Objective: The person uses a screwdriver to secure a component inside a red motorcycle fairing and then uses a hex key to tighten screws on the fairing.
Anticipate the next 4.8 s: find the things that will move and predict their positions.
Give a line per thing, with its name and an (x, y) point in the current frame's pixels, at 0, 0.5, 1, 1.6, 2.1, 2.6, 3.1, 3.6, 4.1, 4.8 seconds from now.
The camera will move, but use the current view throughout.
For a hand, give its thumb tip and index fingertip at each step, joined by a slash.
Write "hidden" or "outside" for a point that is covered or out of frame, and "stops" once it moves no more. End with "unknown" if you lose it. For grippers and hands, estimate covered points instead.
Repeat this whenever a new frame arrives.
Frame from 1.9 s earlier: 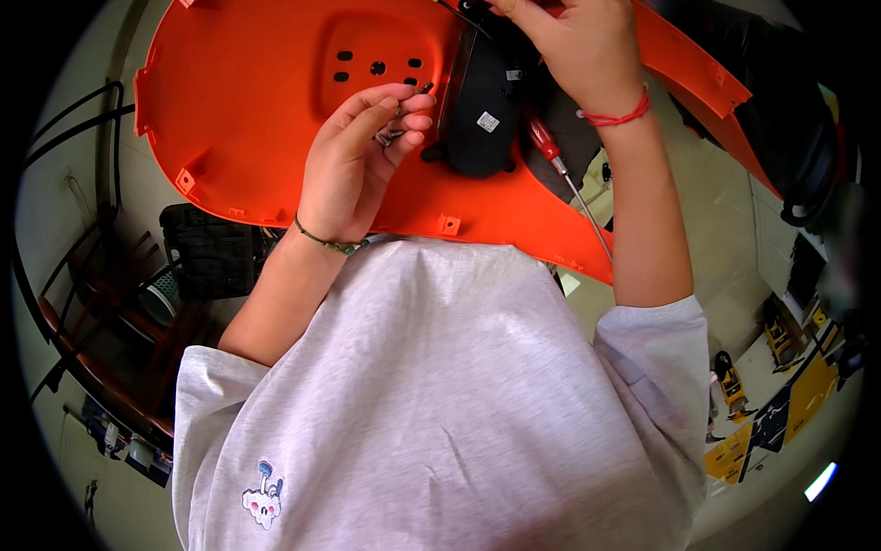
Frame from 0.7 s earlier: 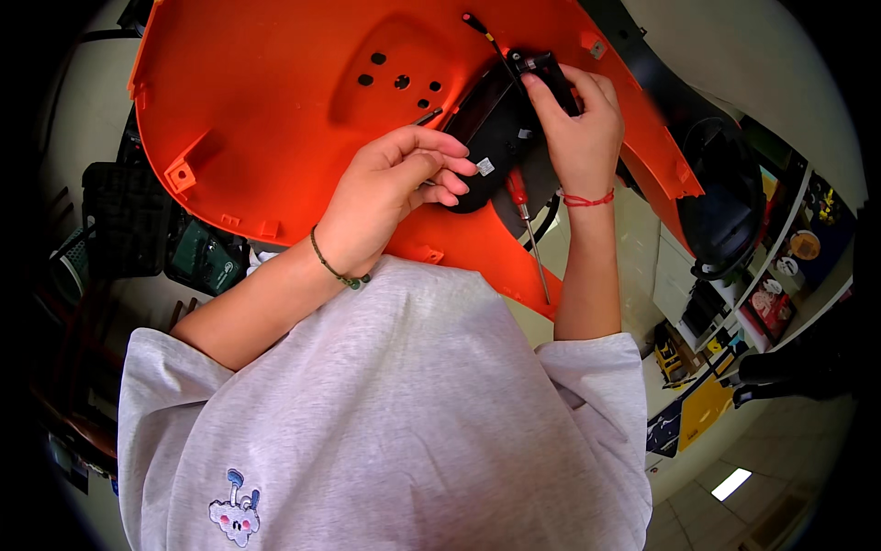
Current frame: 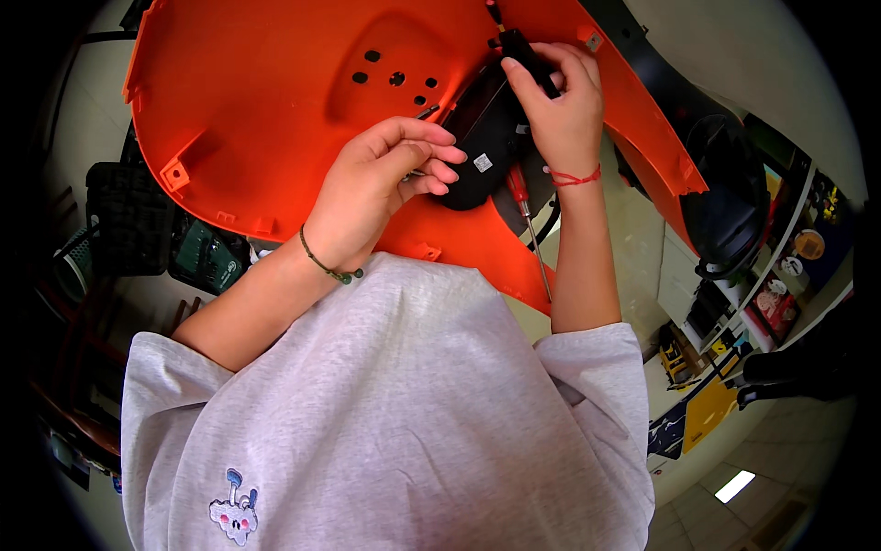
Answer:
black L-shaped socket screwdriver: (531, 65) (630, 184) (563, 230) (565, 238) (561, 246) (546, 268) (561, 238) (582, 233) (542, 253) (455, 266)
handful of small silver screws: (410, 176) (422, 153) (409, 178) (416, 196) (412, 190) (419, 189) hidden hidden hidden hidden
small silver screw: hidden hidden hidden (460, 171) (451, 172) (459, 167) (473, 159) (481, 185) hidden hidden
left hand: (424, 143)/(447, 137) (430, 122)/(440, 147) (448, 138)/(464, 138) (457, 157)/(456, 166) (461, 149)/(453, 155) (463, 141)/(462, 149) (477, 143)/(484, 148) (473, 188)/(486, 178) (432, 193)/(447, 184) (409, 187)/(420, 176)
right hand: (517, 63)/(538, 52) (658, 190)/(638, 171) (583, 228)/(547, 213) (576, 245)/(562, 215) (557, 249)/(551, 227) (510, 266)/(540, 240) (551, 230)/(559, 216) (598, 229)/(582, 213) (490, 242)/(526, 230) (438, 249)/(461, 233)

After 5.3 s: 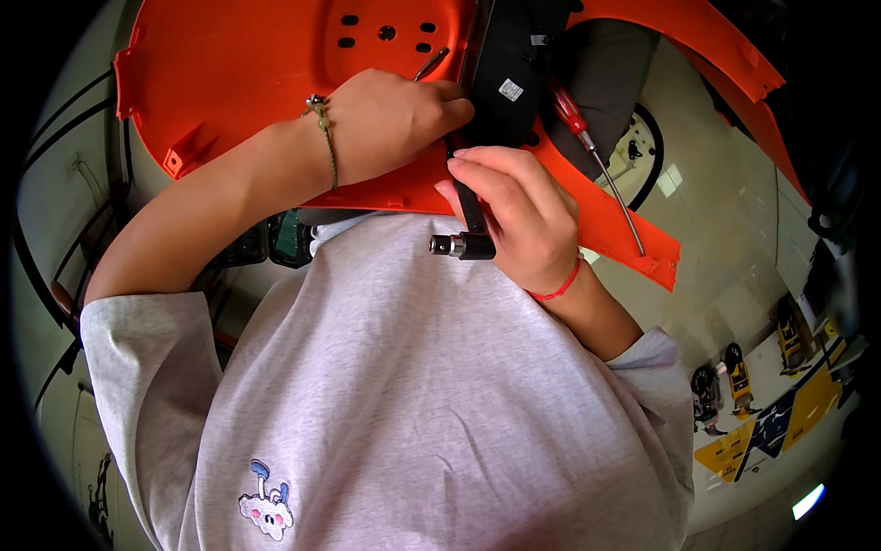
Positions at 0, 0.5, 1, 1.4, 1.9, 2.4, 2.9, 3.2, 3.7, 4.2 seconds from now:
black L-shaped socket screwdriver: (468, 201) (480, 196) (480, 207) (477, 214) (487, 212) (459, 215) (472, 192) (467, 190) (476, 189) (483, 192)
small silver screw: hidden (447, 125) (441, 124) (439, 123) (440, 123) (438, 123) (436, 121) (429, 122) stops
left hand: (434, 135)/(450, 120) (426, 220)/(464, 166) (469, 227)/(481, 198) (470, 228)/(478, 205) (476, 230)/(485, 210) (486, 223)/(480, 207) (481, 242)/(492, 209) (475, 221)/(484, 195) (483, 213)/(484, 181) (475, 214)/(493, 185)
right hand: (453, 188)/(463, 165) (470, 173)/(484, 159) (476, 186)/(477, 160) (464, 191)/(459, 162) (477, 180)/(467, 157) (460, 189)/(449, 157) (495, 238)/(488, 181) (491, 241)/(478, 208) (459, 247)/(477, 213) (497, 213)/(506, 195)

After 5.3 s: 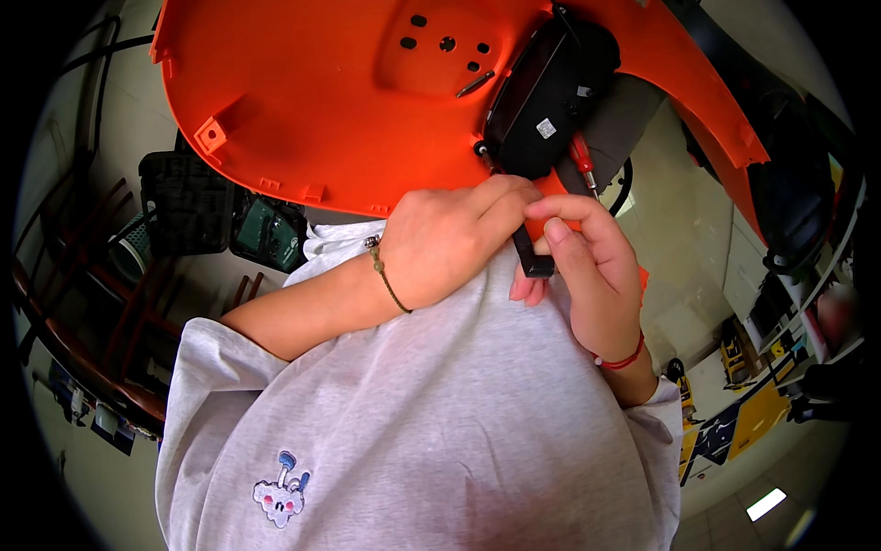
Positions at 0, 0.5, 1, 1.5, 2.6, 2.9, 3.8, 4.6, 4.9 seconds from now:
left hand: (497, 224)/(524, 199) (498, 219)/(534, 189) (496, 226)/(525, 199) (501, 223)/(537, 190) (501, 228)/(537, 186) (495, 221)/(536, 189) (486, 221)/(529, 193) (494, 226)/(519, 198) (484, 228)/(522, 196)
right hand: (556, 230)/(530, 220) (518, 283)/(520, 234) (553, 226)/(523, 216) (528, 272)/(526, 240) (506, 277)/(491, 239) (519, 290)/(533, 253) (538, 290)/(528, 251) (517, 299)/(518, 250) (487, 260)/(527, 254)

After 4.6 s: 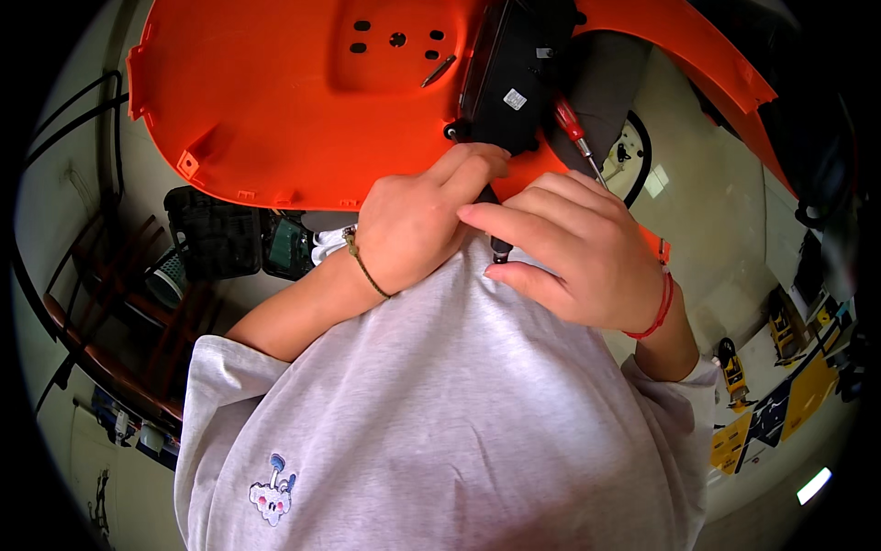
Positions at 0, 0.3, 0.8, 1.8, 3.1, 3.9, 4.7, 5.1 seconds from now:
black L-shaped socket screwdriver: (486, 197) (477, 200) (470, 210) (643, 217) (597, 178) (565, 210) (606, 185) (653, 190)
handful of small silver screws: hidden hidden hidden (442, 129) (512, 104) (507, 105) hidden hidden
left hand: (476, 205)/(493, 171) (466, 209)/(497, 170) (474, 219)/(491, 170) (432, 110)/(465, 107) (510, 71)/(524, 80) (509, 76)/(524, 85) stops
right hand: (499, 275)/(479, 220) (453, 235)/(493, 224) (516, 226)/(455, 224) (707, 192)/(683, 164) (592, 179)/(577, 164) (547, 199)/(554, 179) (616, 179)/(595, 175) (653, 163)/(630, 165)

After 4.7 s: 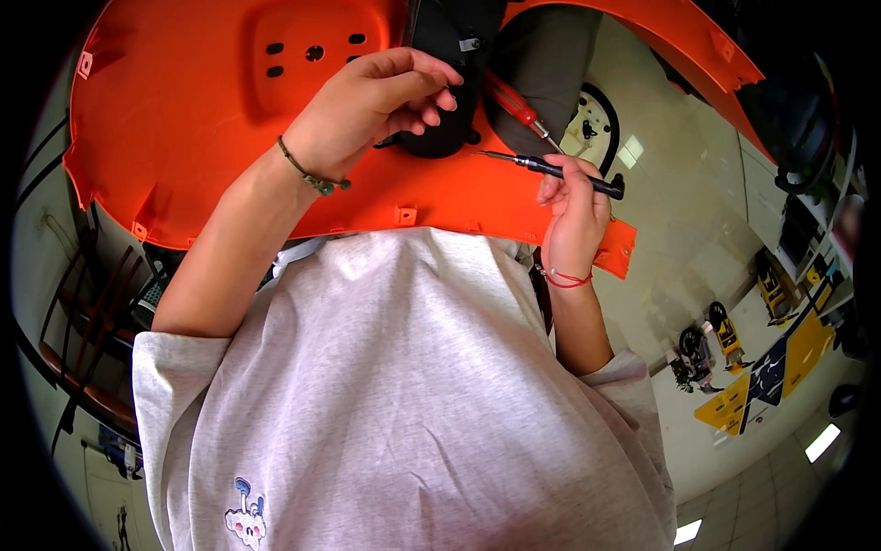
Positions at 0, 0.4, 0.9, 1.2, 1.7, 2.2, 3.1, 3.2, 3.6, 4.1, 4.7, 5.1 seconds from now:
black L-shaped socket screwdriver: (562, 172) (611, 175) (649, 140) (642, 142) (656, 162) (652, 165) (637, 53) (628, 47) (627, 41) (612, 17) (591, 2) (595, 2)
handful of small silver screws: hidden hidden hidden hidden hidden (496, 90) (555, 44) (551, 43) (558, 39) (555, 37) (558, 63) (555, 65)
small silver screw: hidden hidden (476, 95) (476, 79) (526, 70) (534, 67) (553, 12) (546, 12) (538, 2) outside stops
left hand: (434, 77)/(455, 81) (437, 76)/(458, 81) (464, 92)/(478, 93) (475, 82)/(484, 82) (505, 56)/(520, 59) (512, 50)/(534, 64) (543, 13)/(562, 12) (537, 12)/(557, 10) (546, 11)/(549, 3) (543, 12)/(547, 2) (551, 28)/(569, 33) (550, 32)/(569, 37)
right hand: (572, 165)/(549, 164) (609, 147)/(583, 152) (700, 153)/(644, 118) (667, 150)/(643, 119) (668, 178)/(658, 134) (641, 165)/(647, 134) (623, 48)/(617, 34) (616, 42)/(610, 28) (613, 39)/(607, 24) (595, 14)/(588, 2) outside (553, 1)/outside

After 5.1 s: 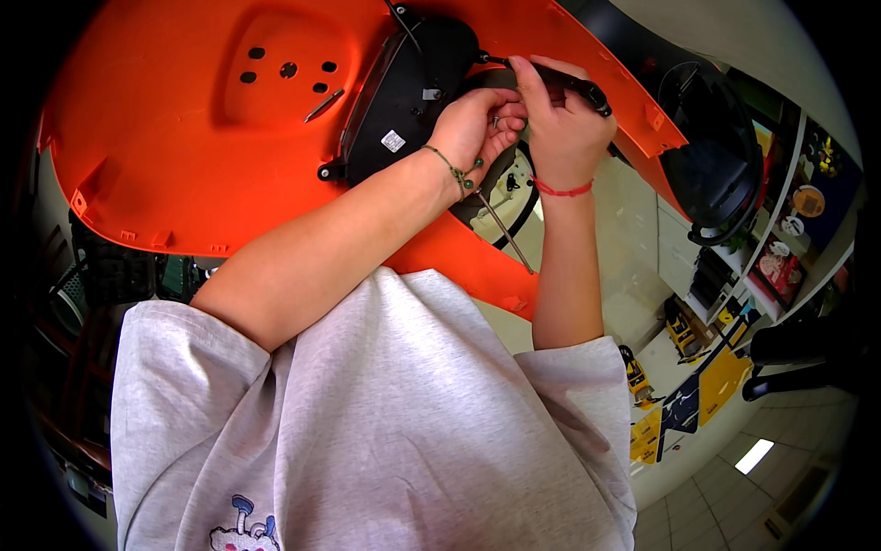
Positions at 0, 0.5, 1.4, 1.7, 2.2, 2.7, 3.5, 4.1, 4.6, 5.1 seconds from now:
black L-shaped socket screwdriver: (551, 74) (553, 76) (551, 81) (538, 85) (542, 91) (534, 95) (533, 101) (540, 83) (535, 93) (535, 101)
left hand: (500, 92)/(515, 99) (511, 61)/(522, 73) (517, 58)/(523, 73) (510, 52)/(517, 75) (513, 53)/(515, 84) (520, 59)/(510, 85) (529, 63)/(535, 90) stops
right hand: (514, 68)/(534, 66) (527, 61)/(541, 59) (519, 67)/(540, 62) (512, 81)/(532, 62) (517, 83)/(530, 67) (550, 120)/(589, 72) (555, 109)/(559, 124) (570, 109)/(572, 123) (601, 91)/(561, 124) (551, 134)/(560, 105)

